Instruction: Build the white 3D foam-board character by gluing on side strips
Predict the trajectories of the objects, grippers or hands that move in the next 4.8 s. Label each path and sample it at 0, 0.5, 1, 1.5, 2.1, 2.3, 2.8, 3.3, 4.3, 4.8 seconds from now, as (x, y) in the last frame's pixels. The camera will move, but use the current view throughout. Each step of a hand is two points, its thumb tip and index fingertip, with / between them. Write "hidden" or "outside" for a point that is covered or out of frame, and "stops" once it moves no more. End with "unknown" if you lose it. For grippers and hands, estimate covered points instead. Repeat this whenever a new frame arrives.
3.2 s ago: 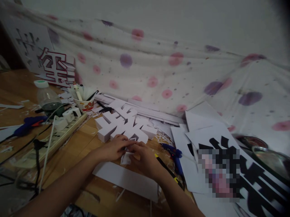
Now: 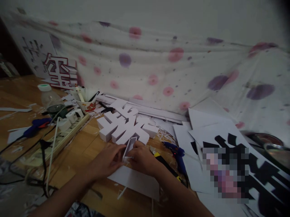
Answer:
long white foam-board strip: (129, 178) (129, 178) (129, 178) (129, 178) (129, 178) (129, 178) (129, 178) (129, 178) (126, 179) (153, 170)
left hand: (123, 160)/(127, 147) (123, 160)/(129, 147) (122, 163)/(129, 148) (123, 164)/(129, 153) (125, 161)/(128, 152) (125, 160)/(127, 152) (128, 160)/(129, 150) (129, 154)/(128, 148) (122, 139)/(124, 133) (124, 135)/(125, 130)
right hand: (131, 160)/(128, 161) (129, 160)/(125, 160) (136, 160)/(128, 155) (134, 162)/(128, 154) (133, 158)/(132, 162) (133, 158)/(132, 163) (133, 159)/(132, 163) (133, 158)/(130, 162) (133, 196)/(129, 176) (152, 177)/(155, 156)

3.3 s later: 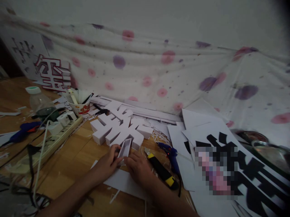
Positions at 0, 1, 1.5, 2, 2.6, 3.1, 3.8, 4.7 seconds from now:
long white foam-board strip: (122, 181) (119, 183) (147, 172) (125, 175) (119, 175) (128, 175) (120, 174) (120, 173)
small open foam-board box piece: (125, 150) (121, 155) stops
left hand: (122, 156)/(121, 150) (115, 141)/(118, 135) (117, 138)/(118, 132) (121, 144)/(124, 134) (118, 149)/(124, 141) (119, 146)/(122, 131) (118, 147)/(120, 133) (121, 149)/(123, 136)
right hand: (126, 161)/(123, 164) (126, 199)/(122, 179) (145, 179)/(148, 157) (128, 173)/(132, 157) (123, 175)/(126, 164) (131, 170)/(132, 164) (123, 173)/(124, 165) unknown

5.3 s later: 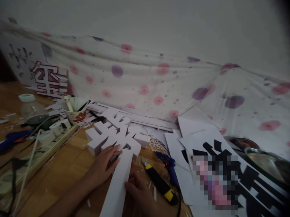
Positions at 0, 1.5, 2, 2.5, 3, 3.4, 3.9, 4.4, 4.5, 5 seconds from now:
long white foam-board strip: (117, 188) (119, 186) (118, 177) (123, 181) (135, 185) (120, 186) (119, 183) (116, 184) (117, 184) (117, 186)
left hand: (117, 160)/(120, 145) (108, 156)/(110, 145) (123, 163)/(122, 147) (123, 181)/(124, 156) (117, 163)/(121, 151) (113, 153)/(116, 145) (114, 156)/(119, 147) (115, 157)/(121, 150) stops
right hand: (123, 182)/(124, 178) (125, 184)/(119, 177) (128, 172)/(127, 161) (131, 172)/(129, 169) (138, 173)/(134, 171) (125, 181)/(125, 179) (126, 176)/(125, 176) (122, 177)/(121, 169) (123, 177)/(122, 168) (123, 182)/(120, 174)

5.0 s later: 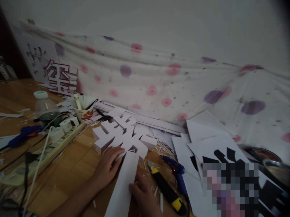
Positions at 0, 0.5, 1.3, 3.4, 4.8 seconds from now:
long white foam-board strip: (123, 189) (123, 189) (125, 190) (123, 191) (133, 189)
right hand: (129, 185)/(126, 176) (128, 187)/(124, 175) (130, 187)/(126, 174) (128, 187)/(124, 174) (139, 182)/(134, 173)

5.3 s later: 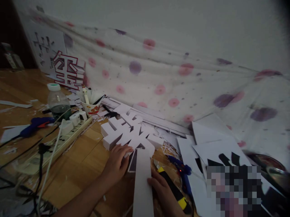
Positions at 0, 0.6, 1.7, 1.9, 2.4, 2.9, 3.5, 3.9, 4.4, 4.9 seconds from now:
long white foam-board strip: (143, 186) (139, 183) (150, 182) (150, 179) (150, 182) (149, 181) (148, 185) (153, 180) (141, 178) (139, 177)
left hand: (126, 156)/(133, 149) (136, 160)/(139, 150) (126, 133)/(125, 128) (123, 127)/(120, 122) (122, 131)/(120, 124) (118, 140)/(116, 131) (116, 141)/(112, 130) (118, 134)/(113, 123) (119, 138)/(119, 129) (131, 147)/(136, 140)
right hand: (148, 180)/(142, 169) (147, 172)/(142, 169) (158, 174)/(152, 169) (157, 173)/(152, 169) (155, 175)/(151, 172) (156, 174)/(151, 172) (154, 179)/(152, 170) (159, 175)/(157, 170) (147, 168)/(144, 169) unknown

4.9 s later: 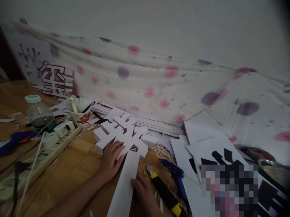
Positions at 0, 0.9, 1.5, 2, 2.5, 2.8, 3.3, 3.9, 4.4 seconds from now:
long white foam-board strip: (128, 188) (126, 187) (126, 186) (130, 185) (138, 183) (130, 185) (123, 183) (126, 183) (123, 182)

